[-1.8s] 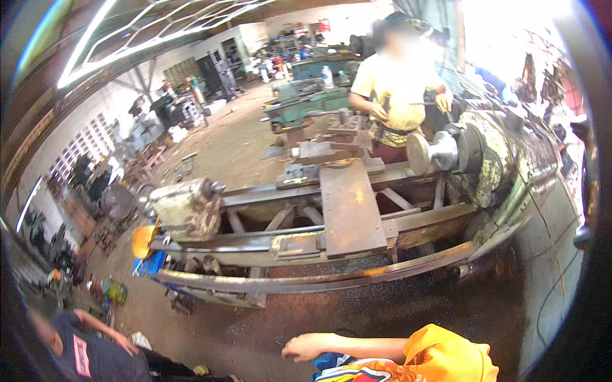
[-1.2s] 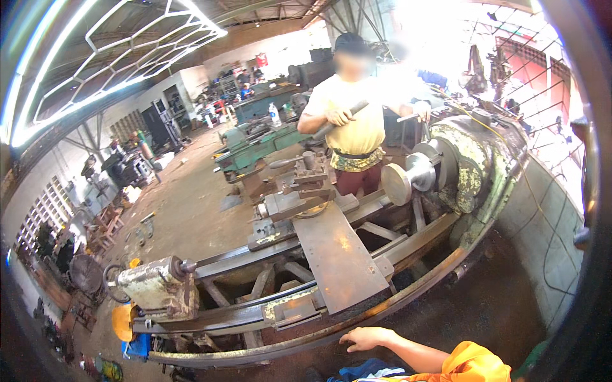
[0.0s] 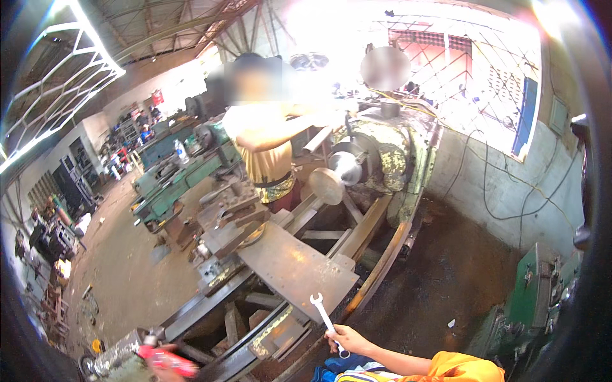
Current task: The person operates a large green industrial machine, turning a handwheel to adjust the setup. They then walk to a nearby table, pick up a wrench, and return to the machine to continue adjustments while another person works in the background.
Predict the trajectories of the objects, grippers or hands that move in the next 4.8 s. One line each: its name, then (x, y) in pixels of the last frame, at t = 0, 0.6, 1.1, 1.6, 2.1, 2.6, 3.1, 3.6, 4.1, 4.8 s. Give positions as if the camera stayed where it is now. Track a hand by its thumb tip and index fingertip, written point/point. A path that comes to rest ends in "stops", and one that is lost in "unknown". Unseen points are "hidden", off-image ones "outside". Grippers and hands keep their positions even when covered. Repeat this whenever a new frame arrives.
silver combination wrench: (329, 325) (337, 298) (335, 307) (337, 303) (338, 303) (346, 305) (343, 299) (250, 361) outside hidden
small red bottle: (168, 361) (115, 335) (113, 343) (114, 348) (112, 348) (111, 351) (118, 357) outside hidden hidden
left hand: (166, 349)/(175, 350) (113, 310)/(122, 310) (107, 324)/(113, 324) (102, 344)/(105, 343) (100, 344)/(101, 343) (99, 347)/(103, 343) (108, 364)/(109, 350) outside unknown
right hand: (327, 335)/(327, 340) (340, 314)/(343, 316) (339, 321)/(343, 322) (338, 319)/(348, 324) (343, 317)/(351, 323) (351, 318)/(358, 325) (350, 317)/(358, 322) (267, 376)/(271, 370) outside unknown

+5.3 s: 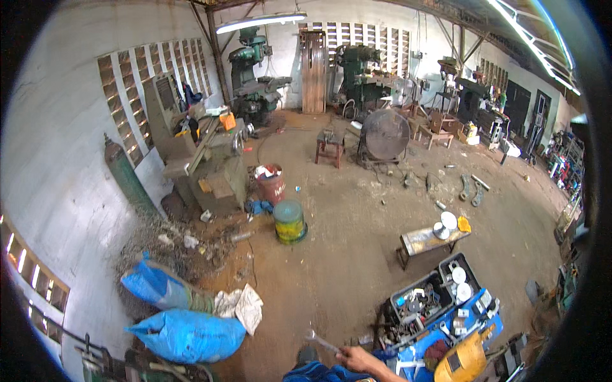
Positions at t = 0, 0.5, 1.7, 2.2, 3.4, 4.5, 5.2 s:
silver combination wrench: (327, 345) (344, 254) (312, 123) (289, 91) (247, 87) (248, 86) (258, 87)
small red bottle: hidden (279, 266) (282, 145) (273, 118) (218, 103) hidden hidden
left hand: outside (287, 268)/(281, 267) (288, 143)/(284, 145) (277, 117)/(274, 118) (218, 103)/(216, 103) (214, 89)/(210, 87) (244, 88)/(244, 88)
right hand: (337, 356)/(342, 354) (346, 259)/(350, 267) (315, 123)/(316, 126) (291, 92)/(291, 95) (250, 87)/(251, 88) (249, 87)/(247, 89) (257, 88)/(255, 88)

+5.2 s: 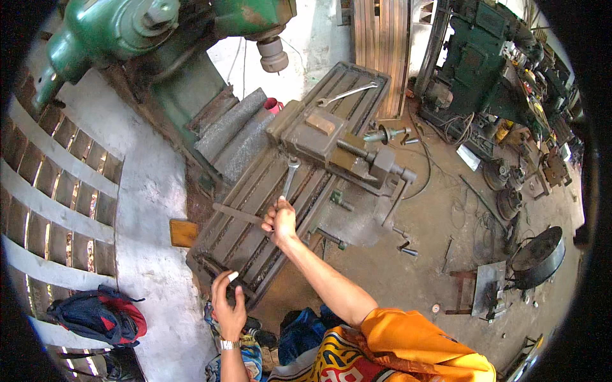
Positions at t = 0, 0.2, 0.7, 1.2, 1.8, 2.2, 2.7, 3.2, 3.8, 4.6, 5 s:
silver combination wrench: (287, 186) (280, 183) (276, 176) (279, 176) (281, 181) (279, 174) (280, 177) (273, 189) (273, 176) (310, 314) (443, 329)
left hand: (239, 288)/(233, 277) (229, 281)/(224, 270) (203, 256)/(202, 248) (212, 241)/(214, 236) (225, 233)/(227, 226) (233, 210)/(236, 201) (206, 225)/(207, 217) (218, 240)/(220, 230) (181, 260)/(182, 256) (305, 332)/(330, 317) (457, 320)/(449, 330)
right hand: (284, 195)/(276, 206) (275, 190)/(266, 200) (265, 179)/(255, 188) (269, 178)/(259, 187) (272, 186)/(261, 195) (268, 179)/(258, 188) (273, 180)/(264, 191) (268, 192)/(257, 203) (270, 176)/(259, 186) (300, 337)/(306, 323) outside/(441, 379)

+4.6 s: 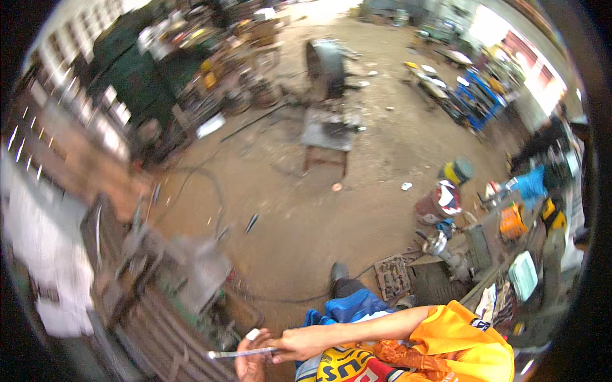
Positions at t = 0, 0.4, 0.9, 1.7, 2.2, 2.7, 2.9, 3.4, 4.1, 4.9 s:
silver combination wrench: (247, 352) (315, 207) hidden hidden hidden (441, 74) hidden hidden hidden hidden
larger silver combination wrench: hidden hidden hidden hidden hidden (485, 82) (485, 82) (485, 82) (494, 99) (462, 105)
left hand: (255, 365)/(255, 336) (309, 190)/(322, 199) (348, 153)/(348, 159) (402, 104)/(402, 106) (421, 99)/(420, 100) (444, 77)/(443, 78) (449, 79)/(449, 81) (461, 76)/(462, 78) (460, 78)/(459, 79) (479, 113)/(478, 115)
right hand: (276, 363)/(270, 352) (392, 210)/(390, 197) (410, 148)/(406, 150) (462, 96)/(462, 100) (470, 87)/(471, 91) (483, 87)/(483, 89) (487, 89)/(488, 91) (488, 92)/(488, 92) (489, 105)/(488, 106) (457, 104)/(450, 100)

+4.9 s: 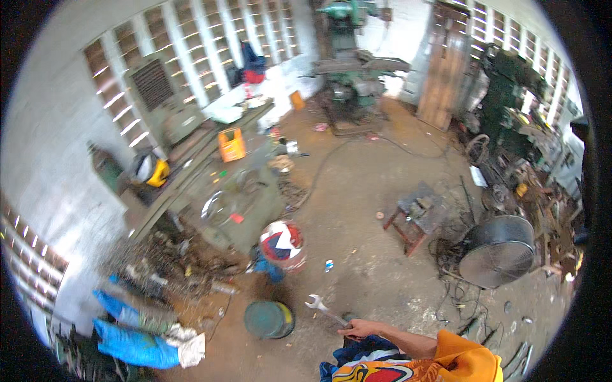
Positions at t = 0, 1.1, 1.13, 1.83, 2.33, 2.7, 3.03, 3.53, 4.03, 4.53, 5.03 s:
silver combination wrench: hidden (310, 152) (311, 147) (297, 103) (287, 87) (290, 82) (293, 78) (300, 67) (308, 61) (319, 54) (333, 57)
larger silver combination wrench: (331, 315) (371, 107) (369, 105) (347, 61) (350, 62) (351, 62) (352, 63) (351, 62) (348, 67) (331, 65) (330, 61)
left hand: (275, 360)/(276, 358) (313, 156)/(312, 158) (314, 150)/(313, 152) (300, 102)/(300, 105) (292, 87)/(290, 89) (295, 86)/(294, 88) (296, 77)/(296, 81) (302, 68)/(302, 69) (309, 61)/(311, 62) (321, 54)/(324, 54) (323, 58)/(326, 57)
right hand: (338, 333)/(355, 338) (371, 116)/(366, 119) (368, 112)/(364, 115) (347, 65)/(343, 65) (349, 63)/(345, 62) (349, 64)/(345, 64) (351, 65)/(347, 65) (350, 63)/(346, 63) (343, 67)/(344, 71) (330, 64)/(332, 63) (331, 58)/(330, 59)

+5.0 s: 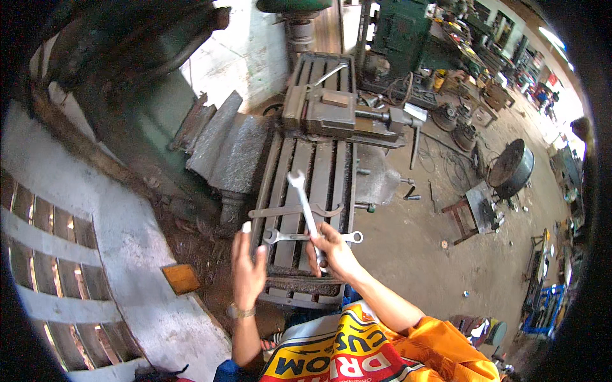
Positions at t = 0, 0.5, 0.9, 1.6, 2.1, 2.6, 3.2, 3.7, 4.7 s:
silver combination wrench: (309, 220) (309, 163) (307, 162) (312, 161) (307, 161) (306, 160) (331, 162) (338, 156) (338, 155)
left hand: (263, 250)/(246, 231) (250, 272)/(231, 258) (250, 273)/(235, 261) (249, 272)/(240, 262) (249, 274)/(241, 264) (250, 274)/(241, 265) (250, 274)/(242, 265) (248, 276)/(239, 267) (242, 279)/(232, 270)
right hand: (315, 232)/(308, 236) (304, 173)/(302, 179) (299, 169)/(295, 176) (310, 169)/(303, 171) (298, 168)/(294, 177) (297, 166)/(293, 175) (327, 166)/(324, 175) (349, 165)/(343, 161) (352, 164)/(347, 160)

